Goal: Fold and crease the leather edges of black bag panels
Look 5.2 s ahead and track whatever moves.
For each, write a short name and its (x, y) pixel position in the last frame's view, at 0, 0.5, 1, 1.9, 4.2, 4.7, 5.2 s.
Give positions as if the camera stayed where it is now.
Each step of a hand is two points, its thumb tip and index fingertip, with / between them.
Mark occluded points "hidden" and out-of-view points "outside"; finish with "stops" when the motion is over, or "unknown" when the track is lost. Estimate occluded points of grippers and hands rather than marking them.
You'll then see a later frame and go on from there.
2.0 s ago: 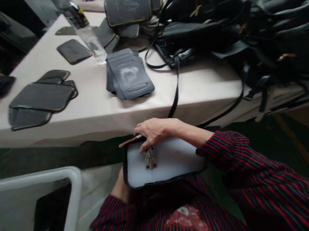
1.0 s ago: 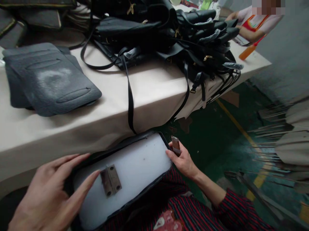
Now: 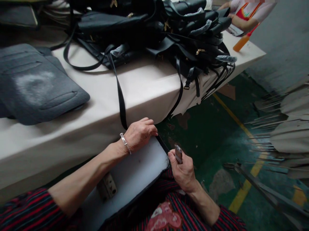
black leather bag fitted over a white hinged form: (127, 180) (117, 183) (120, 182) (124, 172) hidden hidden hidden
flat wooden-handled creasing tool: (179, 154) (176, 157) (176, 157) (175, 155) outside outside outside
left hand: (157, 130)/(154, 134) (155, 132)/(152, 136) (149, 131)/(149, 133) outside/(97, 211) unknown
right hand: (170, 155)/(169, 157) (166, 158)/(164, 158) (167, 159)/(166, 160) (163, 158)/(166, 156) outside outside outside

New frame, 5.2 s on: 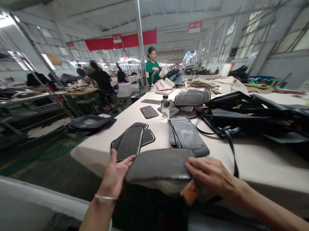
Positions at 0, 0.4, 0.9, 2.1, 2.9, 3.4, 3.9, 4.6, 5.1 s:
flat wooden-handled creasing tool: (191, 191) outside outside outside outside outside outside outside outside
dark grey yellow-edged base panel: (162, 166) (232, 230) outside outside outside outside outside outside outside
left hand: (124, 154)/(132, 157) (179, 212)/(167, 194) outside outside outside outside unknown
right hand: (195, 170)/(187, 167) (281, 218)/(267, 199) outside outside outside outside outside outside outside

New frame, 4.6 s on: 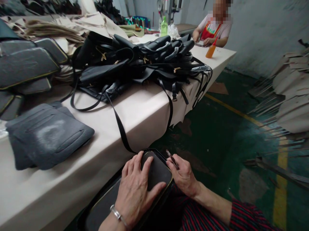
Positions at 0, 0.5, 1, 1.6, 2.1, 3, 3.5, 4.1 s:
black leather bag fitted over a white hinged form: (123, 196) (125, 199) (122, 199) (121, 195) (122, 200) (122, 208) (128, 200) (128, 207)
flat wooden-handled creasing tool: (172, 160) (173, 159) (176, 157) (157, 140) (154, 139) (173, 170) (170, 160) (144, 158)
dark grey yellow-edged base panel: (125, 194) (127, 197) (124, 197) (122, 193) (123, 197) (123, 204) (128, 199) (127, 205)
left hand: (161, 179)/(153, 158) (166, 187)/(160, 161) (163, 187)/(164, 164) (159, 174)/(155, 159) (159, 174)/(155, 157) (158, 176)/(159, 159) (155, 174)/(157, 164) (83, 215)/(89, 200)
right hand: (169, 162)/(169, 166) (168, 161)/(167, 164) (167, 162)/(166, 163) (150, 147)/(154, 151) (149, 145)/(151, 149) (172, 172)/(170, 176) (164, 167)/(167, 169) (145, 151)/(142, 153)

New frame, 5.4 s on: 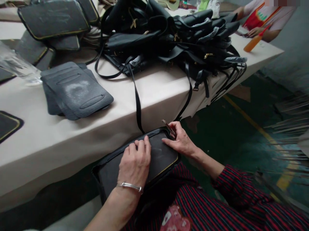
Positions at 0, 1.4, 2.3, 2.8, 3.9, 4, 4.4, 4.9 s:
black leather bag fitted over a white hinged form: (136, 167) (134, 164) (138, 167) (137, 166) (135, 171) (136, 170) (134, 168) (135, 175)
flat wooden-handled creasing tool: (169, 129) (186, 144) (174, 193) (163, 182) (179, 182) (186, 173) (168, 150) (188, 154)
dark grey yellow-edged base panel: (138, 165) (135, 163) (138, 165) (137, 164) (134, 169) (136, 168) (134, 167) (136, 173)
left hand: (144, 149)/(148, 138) (167, 157)/(175, 145) (126, 205)/(130, 198) (127, 198)/(129, 199) (160, 192)/(162, 177) (159, 191)/(164, 177) (164, 184)/(171, 167) (179, 163)/(177, 161)
right hand: (164, 141)/(167, 132) (177, 148)/(176, 150) (171, 172)/(167, 171) (162, 168)/(168, 170) (177, 168)/(170, 164) (181, 166)/(175, 161) (177, 159)/(180, 160) (184, 143)/(184, 149)

